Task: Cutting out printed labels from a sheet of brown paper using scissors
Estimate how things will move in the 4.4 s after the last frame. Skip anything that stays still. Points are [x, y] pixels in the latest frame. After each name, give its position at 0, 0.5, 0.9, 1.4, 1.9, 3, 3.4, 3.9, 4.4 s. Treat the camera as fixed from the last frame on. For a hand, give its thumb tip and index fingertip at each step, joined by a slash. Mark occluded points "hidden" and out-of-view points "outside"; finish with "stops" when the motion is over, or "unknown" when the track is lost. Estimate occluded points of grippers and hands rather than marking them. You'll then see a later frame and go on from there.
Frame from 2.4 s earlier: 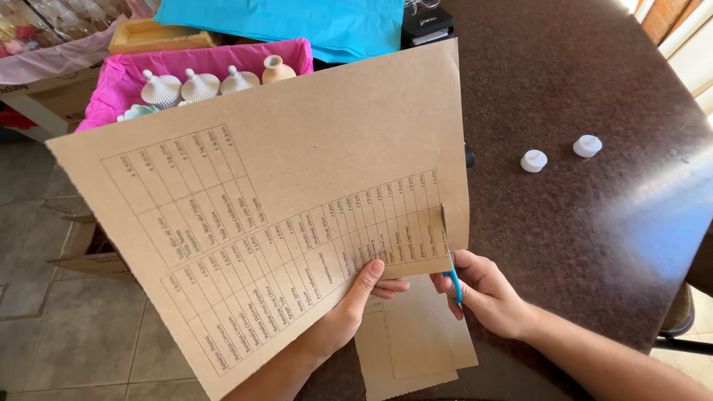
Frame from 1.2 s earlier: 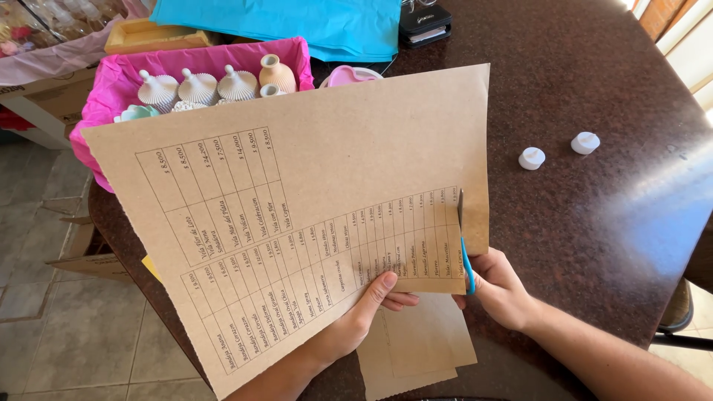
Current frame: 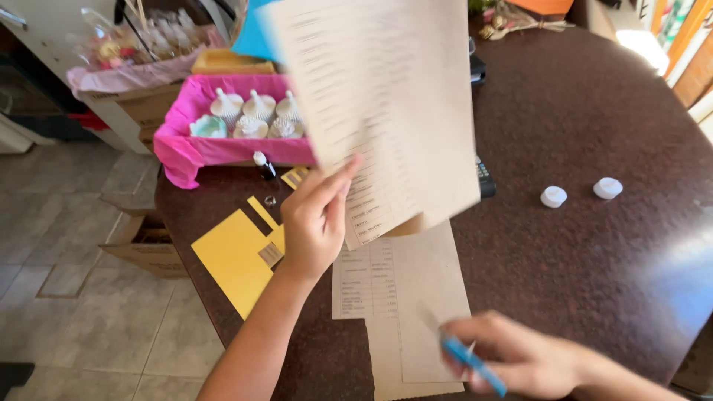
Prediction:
blue-handled scissors: [459, 351] [472, 262] [464, 263] [477, 267] [483, 271] [484, 267] stops
brown printed price list sheet: [384, 117] [444, 148] [428, 180] [452, 168] [452, 165] [449, 169] [450, 162] [445, 163] [440, 159]
left hand: [345, 181]/[355, 159] [406, 198]/[391, 143] [408, 200]/[387, 138] [420, 206]/[399, 143] [422, 214]/[400, 152] [422, 219]/[400, 161] [424, 222]/[400, 163] [421, 219]/[396, 159] [418, 219]/[393, 159]
right hand: [468, 379]/[465, 375] [489, 287]/[461, 303] [469, 282]/[457, 301] [481, 292]/[470, 297] [489, 298]/[475, 298] [495, 295]/[473, 296] [495, 295]/[473, 295] [491, 295]/[476, 297] [490, 295]/[484, 304]

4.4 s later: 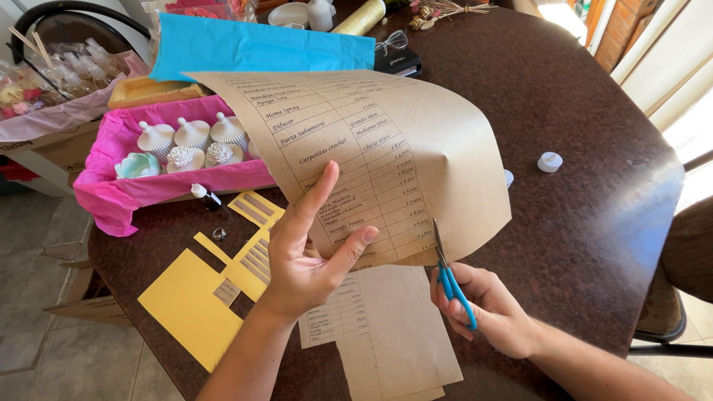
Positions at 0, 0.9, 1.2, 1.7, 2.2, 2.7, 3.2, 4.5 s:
blue-handled scissors: [446, 271] [445, 269] [446, 269] [451, 278] [458, 288] [420, 268] [432, 299] [457, 291]
brown printed price list sheet: [384, 165] [385, 165] [383, 162] [395, 174] [402, 177] [379, 148] [347, 162] [399, 177]
left hand: [369, 231]/[331, 170] [376, 242]/[341, 178] [377, 242]/[341, 179] [383, 254]/[348, 191] [392, 263]/[359, 197] [349, 207]/[329, 148] [334, 229]/[332, 156] [383, 272]/[366, 206]
right hand: [452, 305]/[450, 310] [449, 300]/[450, 310] [447, 300]/[450, 310] [449, 304]/[451, 312] [450, 301]/[453, 311] [431, 276]/[422, 305] [455, 316]/[453, 348] [446, 321]/[419, 292]

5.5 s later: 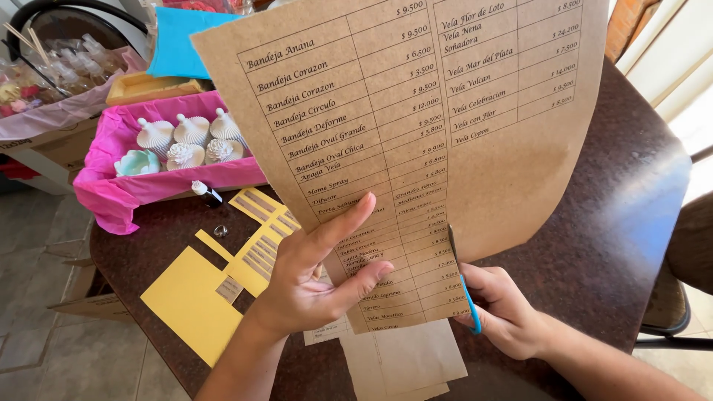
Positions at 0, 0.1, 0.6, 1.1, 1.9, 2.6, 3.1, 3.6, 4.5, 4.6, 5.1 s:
blue-handled scissors: [463, 284] [464, 284] [472, 285] [477, 286] [480, 281] [495, 278] [469, 289] [469, 288] [473, 284] [476, 285] [482, 282]
brown printed price list sheet: [407, 150] [407, 150] [427, 162] [440, 169] [451, 180] [460, 193] [428, 209] [429, 225] [437, 236] [437, 236] [438, 243]
left hand: [388, 267]/[365, 204] [389, 267]/[365, 205] [397, 279]/[379, 214] [406, 285]/[393, 219] [410, 290]/[403, 222] [423, 301]/[422, 233] [387, 276]/[370, 212] [390, 259]/[379, 216] [399, 269]/[389, 224] [402, 272]/[395, 228] [409, 276]/[405, 229]
right hand: [453, 309]/[431, 295] [454, 309]/[432, 295] [465, 307]/[428, 282] [465, 300]/[432, 282] [467, 297]/[438, 274] [478, 300]/[452, 280] [464, 305]/[453, 303] [465, 310]/[436, 289] [466, 306]/[433, 281] [467, 305]/[438, 283] [468, 296]/[439, 279]

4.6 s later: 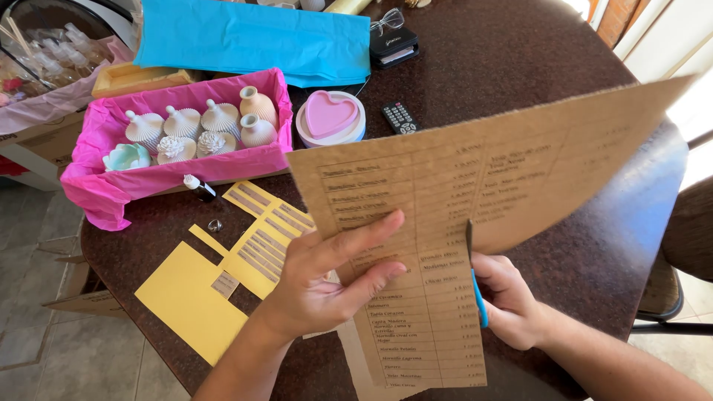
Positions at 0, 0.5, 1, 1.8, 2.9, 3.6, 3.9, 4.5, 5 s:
blue-handled scissors: [475, 276] [480, 274] [488, 273] [495, 270] [506, 266] [429, 310] [419, 313] [411, 314] [406, 312]
brown printed price list sheet: [435, 228] [436, 235] [439, 247] [447, 251] [454, 263] [403, 329] [375, 343] [354, 337] [356, 335]
left hand: [399, 265]/[392, 220] [407, 269]/[402, 222] [414, 277]/[413, 229] [423, 286]/[425, 235] [432, 296]/[439, 245] [372, 298]/[389, 246] [352, 301]/[371, 259] [352, 310]/[369, 262] [356, 311]/[375, 266]
right hand: [466, 297]/[436, 275] [466, 288]/[437, 271] [479, 302]/[447, 275] [476, 289]/[452, 271] [493, 292]/[470, 270] [437, 337]/[457, 337] [429, 345]/[455, 339] [419, 347]/[442, 341] [414, 347]/[439, 336]

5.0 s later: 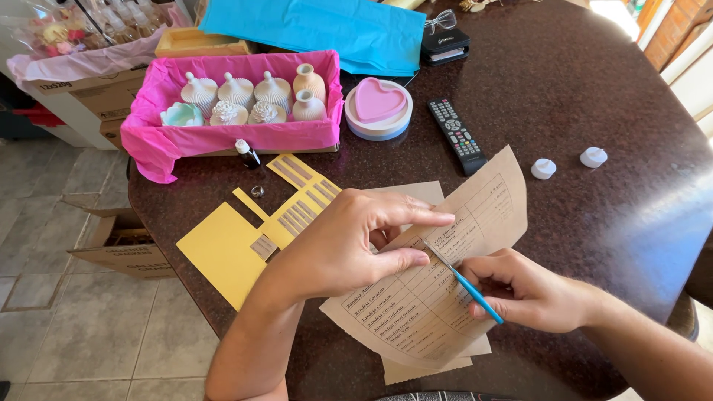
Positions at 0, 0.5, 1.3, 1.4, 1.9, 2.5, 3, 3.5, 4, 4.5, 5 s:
blue-handled scissors: [461, 280] [460, 278] [492, 304] [564, 257] [611, 117] [535, 134] [465, 218] [540, 117] [566, 156] [524, 210] [495, 256]
brown printed price list sheet: [429, 284] [419, 295] [426, 289] [469, 259] [504, 161] [456, 140] [435, 247] [430, 141] [436, 184] [371, 181] [406, 194]
brown paper offcut: hidden hidden [457, 173] [424, 148] [470, 265] stops
left hand: [429, 264]/[456, 223] [434, 266]/[459, 227] [421, 240]/[430, 181] [400, 184]/[393, 163] [408, 235]/[447, 210] [438, 185]/[437, 158] [418, 244]/[399, 244] [422, 217]/[415, 217] [472, 213]/[460, 183] [458, 203]/[448, 177] [471, 216]/[457, 197]
right hand: [470, 310]/[489, 307] [465, 307]/[483, 305] [478, 323]/[491, 310] [537, 289]/[536, 276] [562, 149]/[563, 131] [507, 161]/[522, 170] [487, 216]/[489, 203] [505, 143]/[521, 130] [528, 163]/[553, 153] [527, 248]/[491, 239] [505, 287]/[480, 274]

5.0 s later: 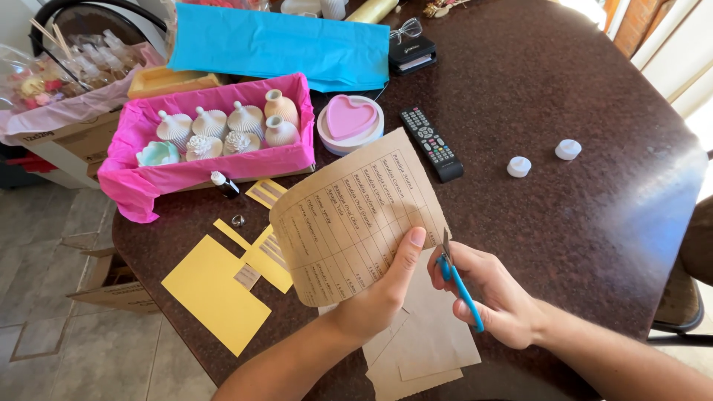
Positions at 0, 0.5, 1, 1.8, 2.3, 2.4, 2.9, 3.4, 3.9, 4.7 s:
blue-handled scissors: [452, 273] [450, 269] [450, 268] [449, 267] [447, 265] [447, 265] [447, 263] [451, 263] [451, 261] [455, 258]
brown printed price list sheet: [356, 221] [353, 220] [353, 221] [349, 220] [351, 217] [351, 217] [351, 218] [365, 221] [364, 219] [372, 220]
left hand: [421, 236]/[409, 218] [423, 235]/[397, 220] [420, 233]/[400, 223] [418, 234]/[405, 220] [420, 235]/[397, 212] [418, 235]/[397, 210] [419, 234]/[397, 210] [429, 243]/[420, 225] [429, 244]/[413, 216] [437, 249]/[426, 222]
right hand: [457, 307]/[444, 291] [455, 301]/[446, 291] [454, 299]/[446, 290] [449, 297]/[449, 295] [449, 294]/[453, 297] [448, 294]/[453, 297] [447, 294]/[456, 298] [456, 295]/[451, 298] [452, 290]/[458, 298] [451, 287]/[458, 294]

